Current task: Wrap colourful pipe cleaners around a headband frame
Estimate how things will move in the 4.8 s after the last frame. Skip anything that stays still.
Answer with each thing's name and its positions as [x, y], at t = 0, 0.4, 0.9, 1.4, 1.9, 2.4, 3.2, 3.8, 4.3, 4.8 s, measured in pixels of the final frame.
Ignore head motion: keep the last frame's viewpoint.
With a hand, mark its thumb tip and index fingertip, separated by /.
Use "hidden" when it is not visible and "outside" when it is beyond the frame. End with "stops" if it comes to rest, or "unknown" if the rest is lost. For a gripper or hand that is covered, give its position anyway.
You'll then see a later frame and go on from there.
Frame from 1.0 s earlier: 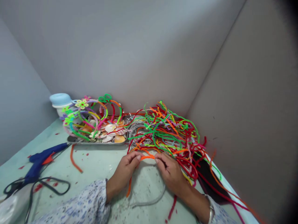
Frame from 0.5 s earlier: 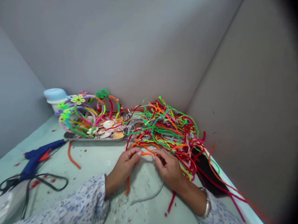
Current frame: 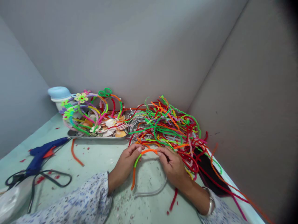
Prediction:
metal headband partly wrapped in orange and green: [154, 151] [150, 157] [151, 158] [150, 158] [150, 158] [152, 156] [151, 156] [153, 152] [154, 151] [150, 154]
left hand: [142, 147]/[145, 149] [149, 156]/[149, 159] [150, 159]/[152, 161] [149, 158]/[149, 163] [146, 152]/[148, 159] [147, 154]/[143, 164] [143, 150]/[139, 166] [142, 145]/[144, 156] [144, 152]/[146, 154] [147, 153]/[147, 156]
right hand: [160, 152]/[155, 151] [155, 160]/[149, 159] [156, 161]/[152, 159] [156, 162]/[151, 160] [156, 160]/[153, 157] [157, 158]/[150, 156] [156, 158]/[149, 156] [159, 151]/[155, 148] [160, 150]/[156, 145] [156, 154]/[153, 149]

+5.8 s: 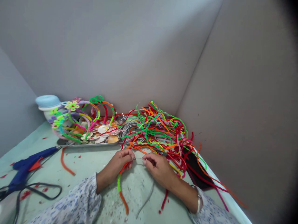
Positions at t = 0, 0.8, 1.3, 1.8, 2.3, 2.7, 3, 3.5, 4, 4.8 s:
purple pipe cleaner: hidden hidden hidden hidden [154, 124] [166, 116] [164, 116] [160, 122] [156, 128] [152, 122]
left hand: [135, 157]/[134, 159] [136, 153]/[135, 156] [131, 147]/[135, 153] [130, 146]/[135, 154] [136, 152]/[138, 157] [138, 156]/[139, 161] [138, 159]/[139, 163] [143, 144]/[145, 137] [152, 135]/[154, 135] [145, 126]/[145, 125]
right hand: [145, 161]/[142, 161] [144, 161]/[141, 161] [157, 127]/[159, 126] [168, 117]/[167, 121] [158, 123]/[158, 126] [172, 113]/[169, 118] [172, 114]/[169, 116] [167, 116]/[164, 119] [164, 119]/[161, 119] [164, 125]/[162, 128]

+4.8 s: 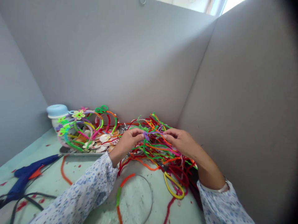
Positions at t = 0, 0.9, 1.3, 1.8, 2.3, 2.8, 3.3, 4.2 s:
purple pipe cleaner: [153, 133] [152, 132] [156, 137] [154, 144] [144, 120] [133, 103] [144, 115] [158, 132]
left hand: [146, 136]/[147, 135] [149, 138]/[149, 136] [152, 138]/[151, 137] [152, 140]/[152, 138] [132, 119]/[133, 120] [122, 113]/[124, 113] [133, 120]/[134, 124] [146, 139]/[142, 145]
right hand: [165, 136]/[162, 138] [161, 136]/[160, 139] [154, 138]/[153, 136] [157, 136]/[159, 142] [172, 147]/[174, 153] [176, 142]/[177, 149] [168, 148]/[170, 156] [172, 129]/[172, 134]

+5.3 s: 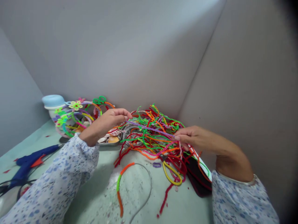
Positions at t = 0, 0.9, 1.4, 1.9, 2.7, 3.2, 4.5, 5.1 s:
purple pipe cleaner: [152, 129] [153, 129] [152, 133] [150, 137] [147, 130] [143, 125] [143, 124] [145, 122]
left hand: [128, 120]/[131, 120] [153, 131]/[151, 130] [148, 131]/[145, 134] [146, 135]/[143, 141] [144, 126]/[139, 134] [137, 115]/[134, 125] [123, 108]/[127, 112] [128, 117]/[131, 119]
right hand: [175, 137]/[183, 147] [157, 131]/[156, 138] [156, 135]/[162, 144] [157, 140]/[163, 148] [151, 132]/[148, 135] [149, 131]/[146, 135] [157, 142]/[161, 150] [156, 139]/[159, 149]

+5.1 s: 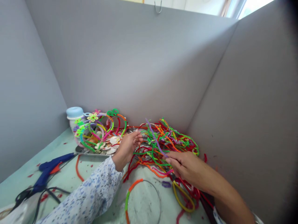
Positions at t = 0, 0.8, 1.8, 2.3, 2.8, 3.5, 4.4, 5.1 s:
purple pipe cleaner: [156, 138] [151, 163] [165, 197] [171, 197] [168, 203] [160, 188] [162, 193] [160, 197]
left hand: [139, 131]/[141, 133] [135, 140]/[135, 140] [144, 160]/[142, 166] [138, 156]/[138, 162] [139, 154]/[138, 161] [144, 159]/[143, 162] [146, 162]/[146, 164] [145, 163]/[143, 164]
right hand: [168, 158]/[171, 169] [167, 184]/[168, 198] unknown

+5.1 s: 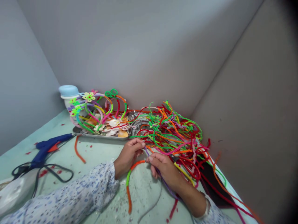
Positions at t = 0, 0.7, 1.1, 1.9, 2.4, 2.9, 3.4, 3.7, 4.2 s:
purple pipe cleaner: [161, 176] [162, 176] [161, 173] [158, 170] [156, 169] [157, 168] [156, 168] [156, 168] [158, 170]
left hand: [146, 145]/[144, 146] [151, 148]/[148, 153] [149, 143]/[144, 151] [147, 146]/[144, 150] [147, 145]/[145, 146] [145, 142]/[144, 142] [144, 140]/[142, 140] [143, 140]/[140, 141] [148, 144]/[146, 147]

